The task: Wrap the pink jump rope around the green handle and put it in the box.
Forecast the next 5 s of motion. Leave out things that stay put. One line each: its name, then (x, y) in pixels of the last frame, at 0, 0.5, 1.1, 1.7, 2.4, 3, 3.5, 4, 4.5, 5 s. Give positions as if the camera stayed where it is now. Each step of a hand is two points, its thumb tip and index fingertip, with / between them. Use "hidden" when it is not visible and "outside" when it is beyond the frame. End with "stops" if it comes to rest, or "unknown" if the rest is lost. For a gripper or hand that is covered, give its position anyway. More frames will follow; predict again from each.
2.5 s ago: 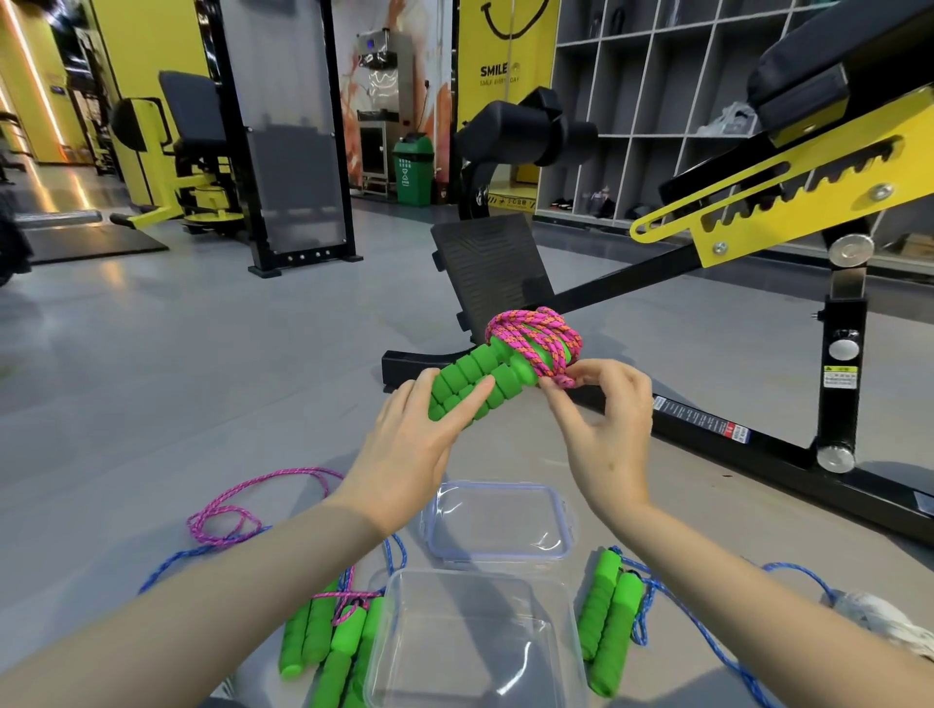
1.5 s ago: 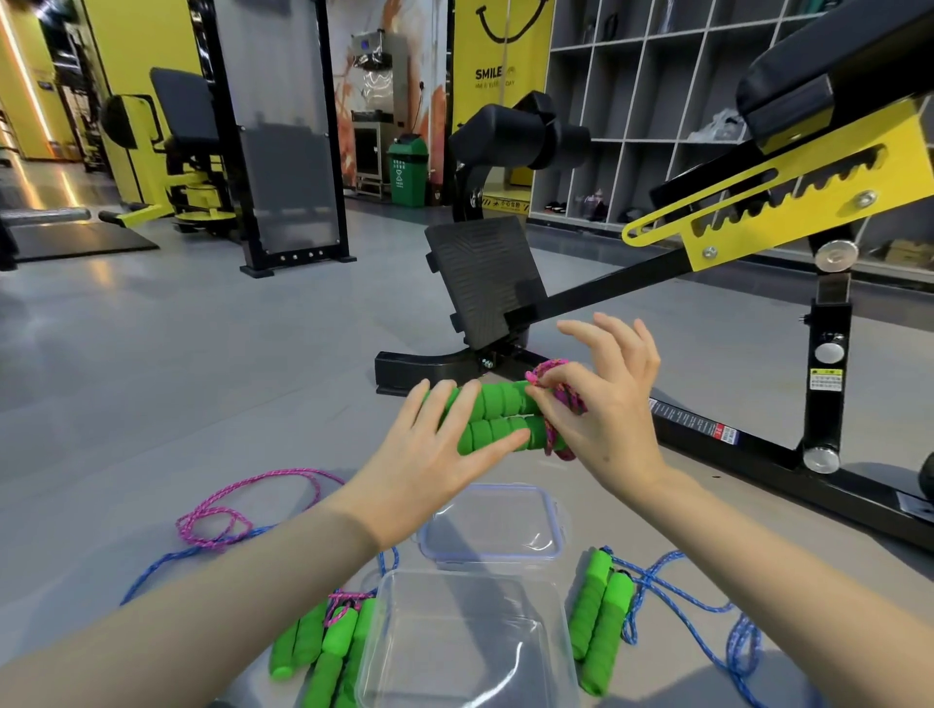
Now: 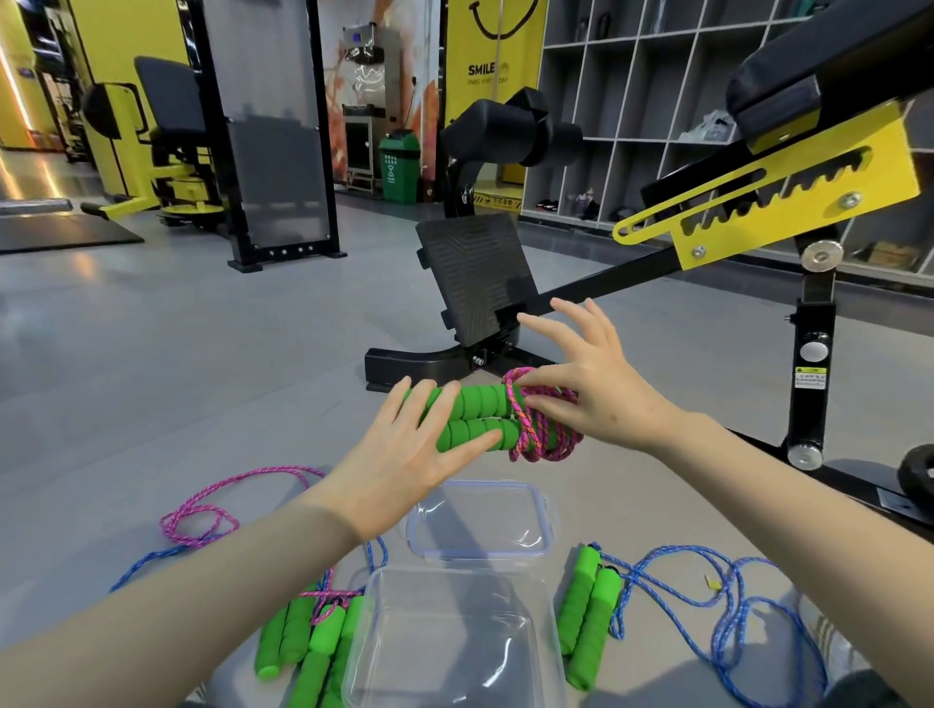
pink jump rope with green handles: (499, 415) (500, 424) (494, 423) (496, 431) (494, 432) (493, 430) (487, 486) (461, 505) (472, 509) (464, 547)
left hand: (413, 435)/(488, 406) (418, 447)/(489, 423) (393, 448)/(479, 418) (387, 464)/(476, 427) (396, 464)/(480, 428) (400, 453)/(474, 425) (402, 499)/(471, 479) (393, 527)/(453, 505) (415, 526)/(472, 508) (401, 560)/(461, 543)
right hand: (523, 399)/(520, 392) (553, 379)/(556, 384) (536, 398)/(527, 395) (532, 404)/(535, 406) (531, 404)/(542, 410) (520, 410)/(509, 395) (516, 463)/(523, 453) (495, 505)/(498, 498) (514, 488)/(509, 488) (506, 536)/(483, 518)

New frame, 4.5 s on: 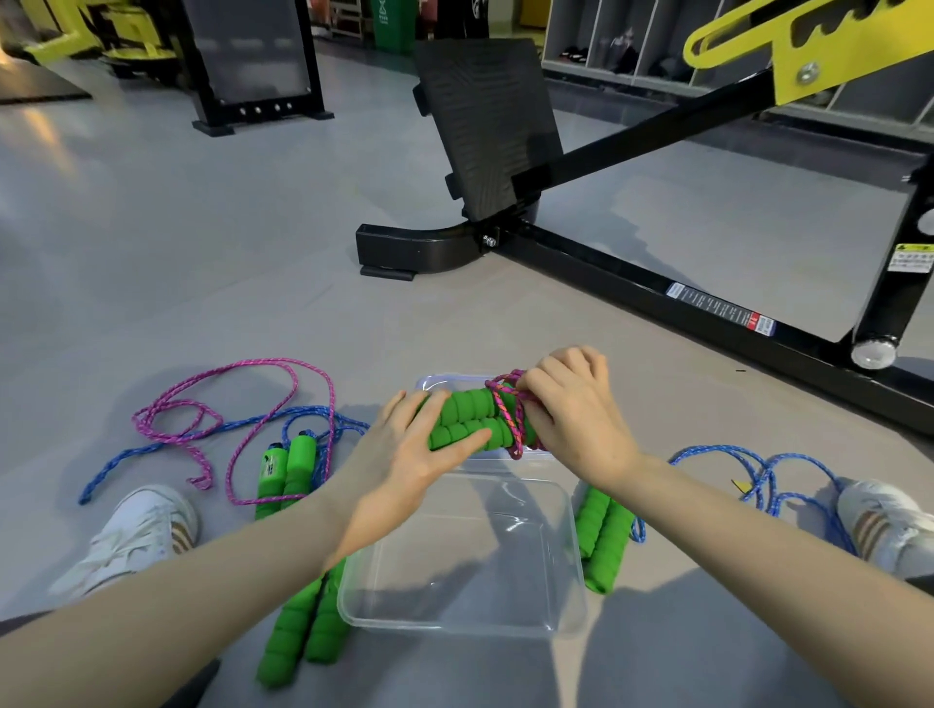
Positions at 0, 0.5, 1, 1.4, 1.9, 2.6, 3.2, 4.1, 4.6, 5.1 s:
pink jump rope with green handles: (485, 416) (475, 462) (463, 510) (477, 528) (466, 536) (442, 543) (435, 580) stops
pink jump rope with green handles: (311, 613) (311, 613) (311, 613) (311, 613) (311, 613) (311, 613) (284, 601) (290, 602) (257, 594) (258, 596)
clear plastic box: (464, 555) (464, 555) (464, 555) (464, 555) (464, 555) (464, 555) (464, 555) (477, 559) (439, 554) (480, 553)
left hand: (414, 431)/(483, 413) (398, 468)/(470, 452) (377, 522)/(456, 504) (386, 580)/(461, 546) (426, 558)/(478, 526) (417, 555)/(420, 532) (345, 634)/(317, 588) (313, 618)/(269, 583) (290, 615)/(302, 532) (354, 659)/(392, 617)
right hand: (536, 390)/(530, 389) (525, 445)/(496, 424) (503, 551)/(487, 493) (536, 575)/(498, 524) (506, 582)/(494, 524) (469, 539)/(478, 492) (328, 592)/(325, 534) (357, 563)/(381, 553) (440, 651)/(448, 658) (655, 597)/(622, 583)

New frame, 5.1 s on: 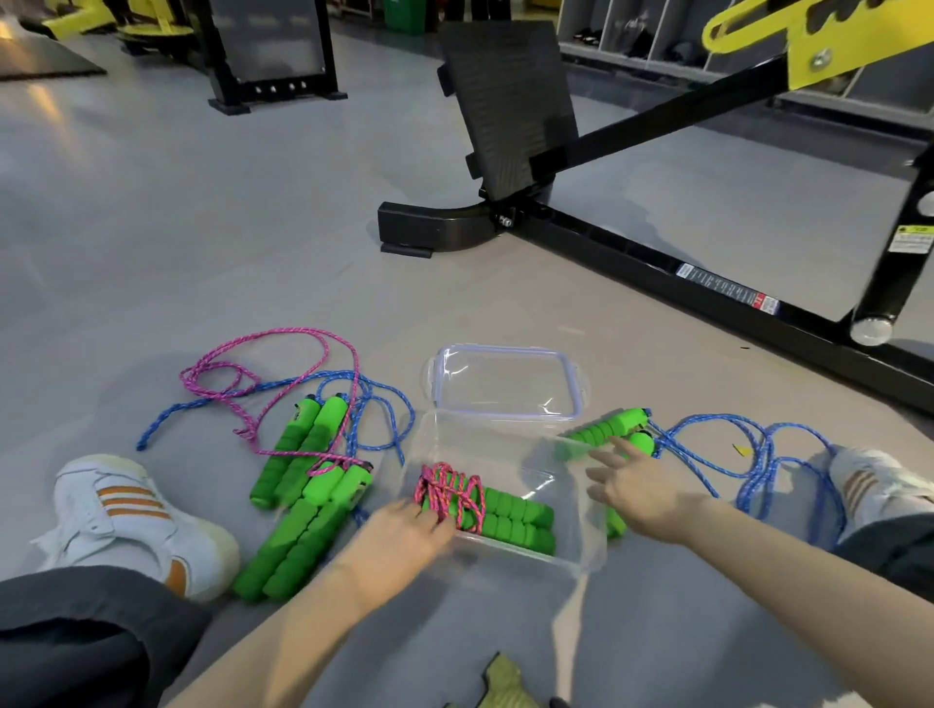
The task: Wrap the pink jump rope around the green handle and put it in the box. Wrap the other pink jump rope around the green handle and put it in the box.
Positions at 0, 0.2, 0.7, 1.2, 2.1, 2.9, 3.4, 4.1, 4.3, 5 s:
pink jump rope with green handles: (306, 528) (306, 528) (306, 528) (304, 519) (338, 523) (345, 526) (349, 518) (392, 301) (456, 264) (463, 272)
clear plastic box: (505, 493) (505, 492) (505, 491) (531, 486) stops
left hand: (392, 583)/(425, 549) (406, 620)/(450, 557) (406, 520)/(409, 487) (344, 621)/(315, 552) (325, 575)/(342, 528) (314, 581)/(341, 529) (315, 561)/(351, 511) (323, 308)/(399, 289) (384, 260)/(464, 254) (375, 266)/(419, 227)
right hand: (661, 536)/(631, 525) (576, 489)/(586, 446) (528, 458)/(539, 451) (366, 490)/(342, 477) (367, 490)/(327, 476) (381, 494)/(347, 481) (388, 497)/(357, 477) (445, 339)/(417, 271) (497, 333)/(474, 237) (578, 317)/(570, 314)

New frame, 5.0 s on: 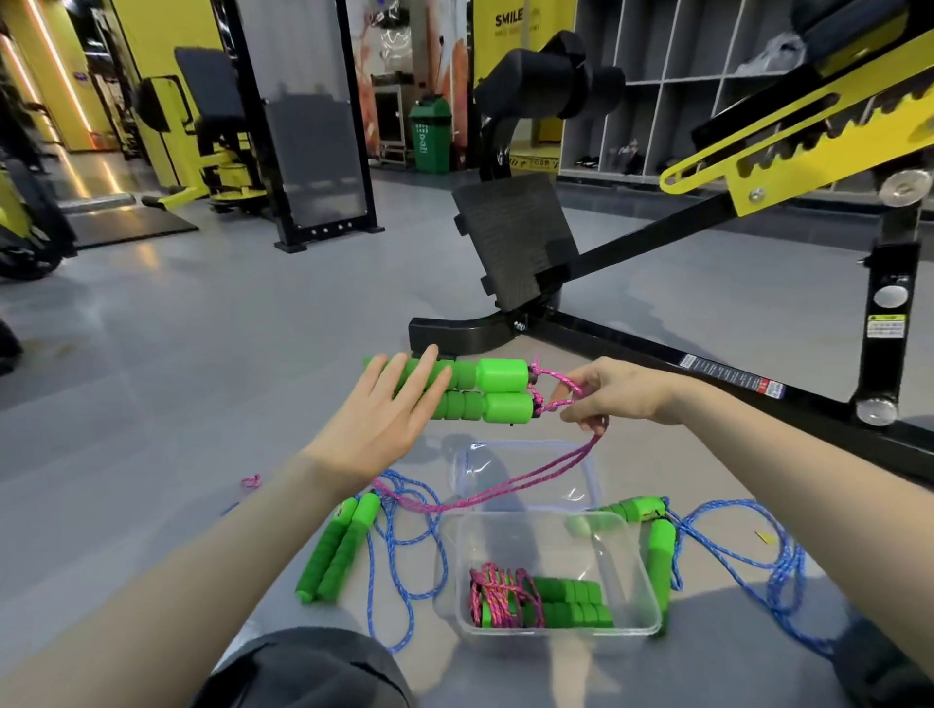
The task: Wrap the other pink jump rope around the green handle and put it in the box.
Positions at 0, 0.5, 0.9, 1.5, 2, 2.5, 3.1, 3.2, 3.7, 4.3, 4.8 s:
pink jump rope with green handles: (467, 390) (451, 400) (406, 395) (386, 359) (418, 388) (458, 382) (478, 333) (471, 309) (420, 304) (423, 323) (441, 329)
left hand: (401, 392)/(433, 360) (389, 413)/(420, 385) (343, 419)/(374, 383) (321, 385)/(345, 347) (359, 405)/(391, 373) (403, 409)/(437, 367) (424, 369)/(443, 321) (413, 360)/(434, 301) (358, 364)/(379, 302) (367, 383)/(387, 322) (387, 367)/(409, 319)
right hand: (565, 418)/(558, 416) (599, 339)/(585, 345) (673, 182)/(659, 175) (548, 301)/(549, 311) (599, 434)/(577, 407) (624, 537)/(618, 547) (646, 328)/(640, 335) (639, 321)/(637, 331) (646, 293)/(641, 301) (667, 370)/(661, 384) (679, 369)/(662, 367)

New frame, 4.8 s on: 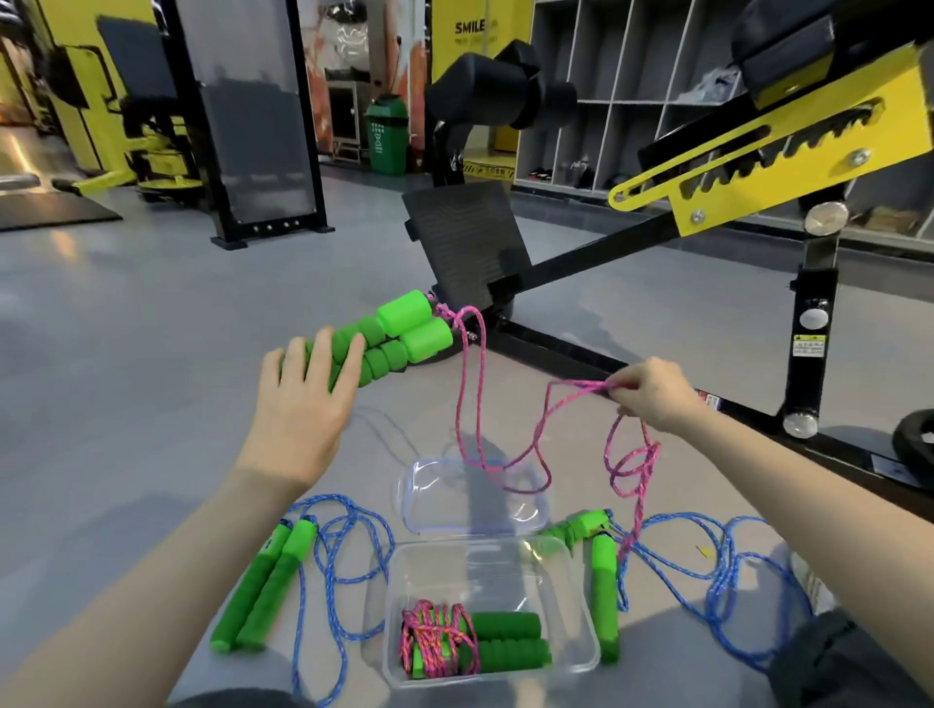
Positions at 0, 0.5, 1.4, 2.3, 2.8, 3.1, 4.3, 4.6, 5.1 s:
pink jump rope with green handles: (379, 345) (445, 405) (456, 447) (436, 421) (451, 386) (421, 384) (478, 424) (480, 426) (454, 396)
left hand: (315, 388)/(342, 334) (383, 416)/(420, 379) (397, 462)/(464, 433) (358, 426)/(424, 402) (362, 408)/(436, 373) (348, 408)/(412, 374) (394, 426)/(477, 407) (392, 423)/(481, 407) (365, 432)/(448, 387)
right hand: (626, 389)/(609, 386) (487, 441)/(452, 356) (506, 481)/(476, 420) (569, 411)/(547, 409) (496, 408)/(484, 436) (492, 440)/(488, 428) (519, 383)/(492, 398) (525, 386)/(502, 396) (515, 430)/(495, 435)

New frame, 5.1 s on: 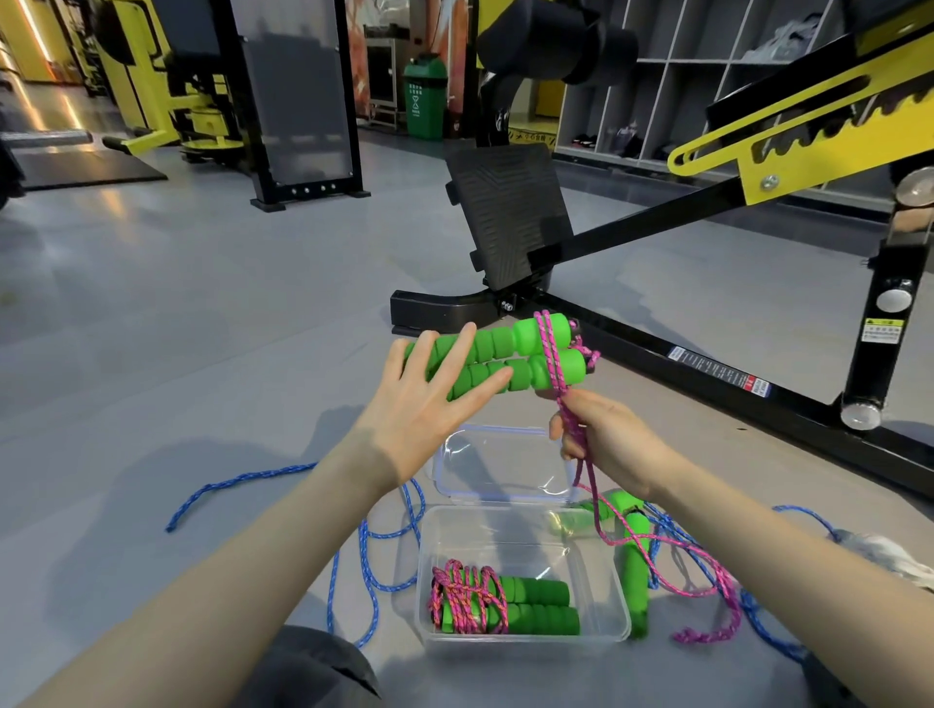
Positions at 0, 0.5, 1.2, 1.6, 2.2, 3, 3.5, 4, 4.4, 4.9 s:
pink jump rope with green handles: (501, 359) (481, 386) (550, 394) (553, 381) (506, 368) (529, 391) (581, 360) (509, 338) (468, 326) (400, 308)
left hand: (411, 390)/(496, 349) (385, 436)/(476, 378) (486, 389)/(536, 380) (493, 384)/(544, 374) (447, 386)/(502, 360) (466, 382)/(503, 375) (492, 345)/(549, 343) (430, 345)/(485, 326) (402, 347)/(447, 319) (339, 342)/(380, 303)
right hand: (560, 398)/(539, 403) (574, 433)/(567, 442) (622, 326)/(588, 312) (577, 403)/(567, 399) (570, 449)/(548, 442) (613, 322)/(597, 323) (625, 320)/(566, 329) (564, 409)/(546, 413) (587, 440)/(571, 436) (580, 443)/(557, 441)

